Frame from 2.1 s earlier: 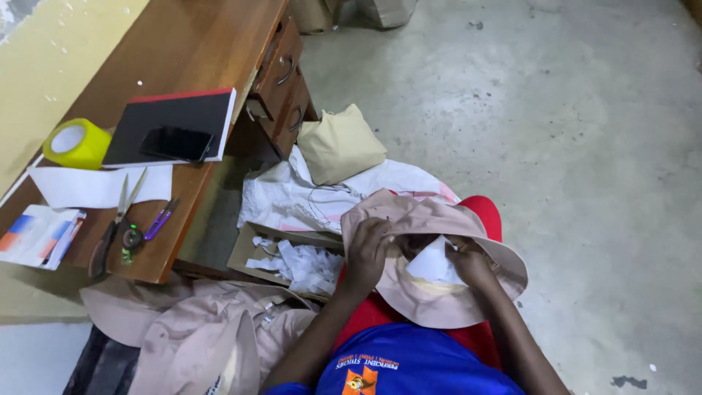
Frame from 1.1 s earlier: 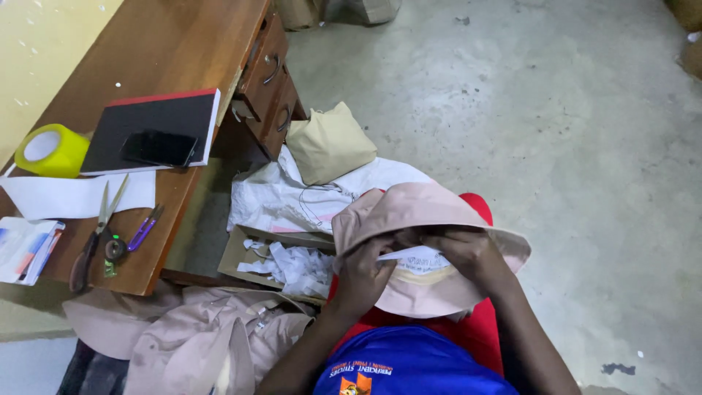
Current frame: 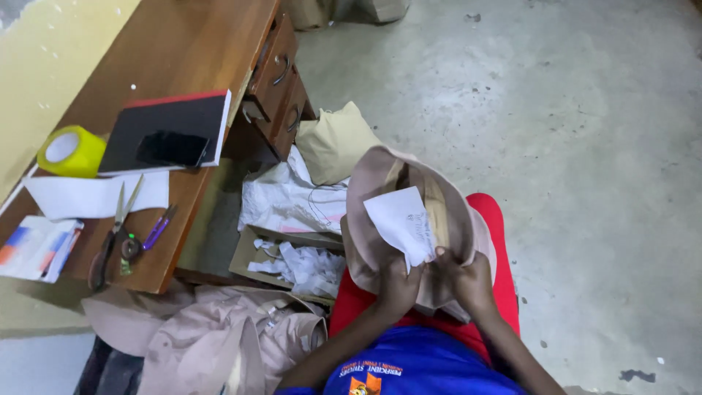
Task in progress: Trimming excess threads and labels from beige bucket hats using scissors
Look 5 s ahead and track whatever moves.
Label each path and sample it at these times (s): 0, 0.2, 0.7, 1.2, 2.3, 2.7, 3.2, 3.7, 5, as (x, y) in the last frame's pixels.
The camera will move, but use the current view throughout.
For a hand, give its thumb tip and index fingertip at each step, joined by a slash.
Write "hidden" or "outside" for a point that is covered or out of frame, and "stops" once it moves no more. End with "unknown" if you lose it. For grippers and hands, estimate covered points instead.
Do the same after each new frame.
beige bucket hat: (415, 228) (416, 228) (408, 233) (404, 259) (421, 233) (426, 252) (462, 294) (449, 258) (441, 271)
white backing paper: (401, 224) (406, 227) (399, 234) (398, 253) (414, 229) (423, 246) (443, 293) (441, 272) (426, 280)
left hand: (421, 258)/(417, 270) (430, 262)/(428, 269) (435, 263)/(431, 270) (432, 289)/(426, 298) (395, 265)/(395, 261) (409, 259)/(412, 251) (420, 294)/(437, 274) (421, 260)/(417, 266) (404, 283)/(424, 263)
right hand: (435, 252)/(438, 254) (441, 251)/(441, 250) (428, 263)/(436, 256) (427, 275)/(430, 260) (433, 262)/(429, 247) (476, 283)/(508, 257) (455, 278)/(446, 274) (472, 246)/(465, 251) (436, 266)/(431, 256)

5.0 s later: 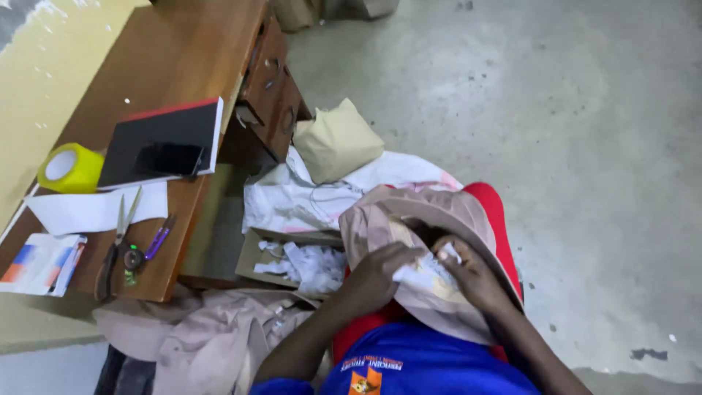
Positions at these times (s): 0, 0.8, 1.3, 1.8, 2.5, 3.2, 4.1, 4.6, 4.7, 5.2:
beige bucket hat: (439, 266) (434, 281) (430, 263) (438, 254) (419, 233) (437, 265) (427, 245) (396, 304) (398, 302) (418, 290)
white backing paper: (424, 274) (449, 283) (420, 249) (430, 277) (413, 250) (445, 307) (422, 270) (419, 358) (419, 361) (359, 336)
left hand: (402, 279)/(421, 258) (419, 290)/(435, 278) (408, 279)/(424, 257) (414, 258)/(406, 269) (423, 237)/(424, 241) (444, 299)/(437, 294) (432, 269)/(419, 273) (398, 293)/(413, 304) (442, 333)/(428, 312) (474, 307)/(449, 297)
right hand: (435, 260)/(429, 249) (439, 261)/(441, 247) (435, 265)/(424, 251) (445, 249)/(450, 239) (417, 254)/(429, 217) (446, 271)/(450, 277) (443, 248)/(441, 250) (415, 350)/(434, 347) (427, 348)/(439, 344) (480, 342)/(495, 330)

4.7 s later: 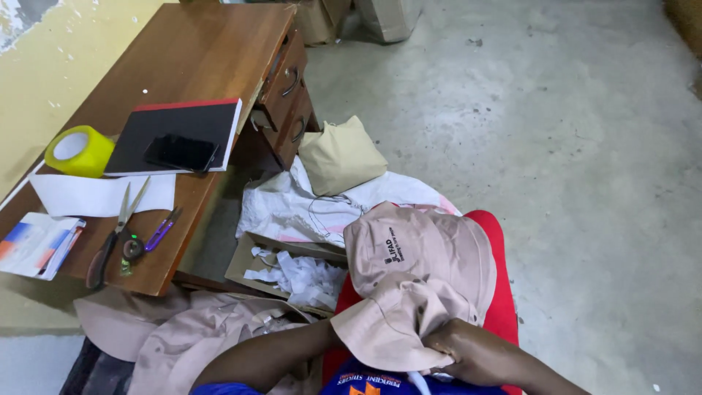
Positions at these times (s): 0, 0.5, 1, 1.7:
beige bucket hat: (400, 320) (427, 308) (497, 268) (443, 264)
white backing paper: (418, 382) (376, 344) (293, 230) hidden
left hand: (443, 355)/(430, 333) (495, 324)/(466, 314) (292, 208)/(287, 210) (373, 263)/(395, 217)
right hand: (426, 369)/(439, 367) (482, 367)/(497, 356) (515, 280)/(514, 252) (459, 275)/(454, 245)

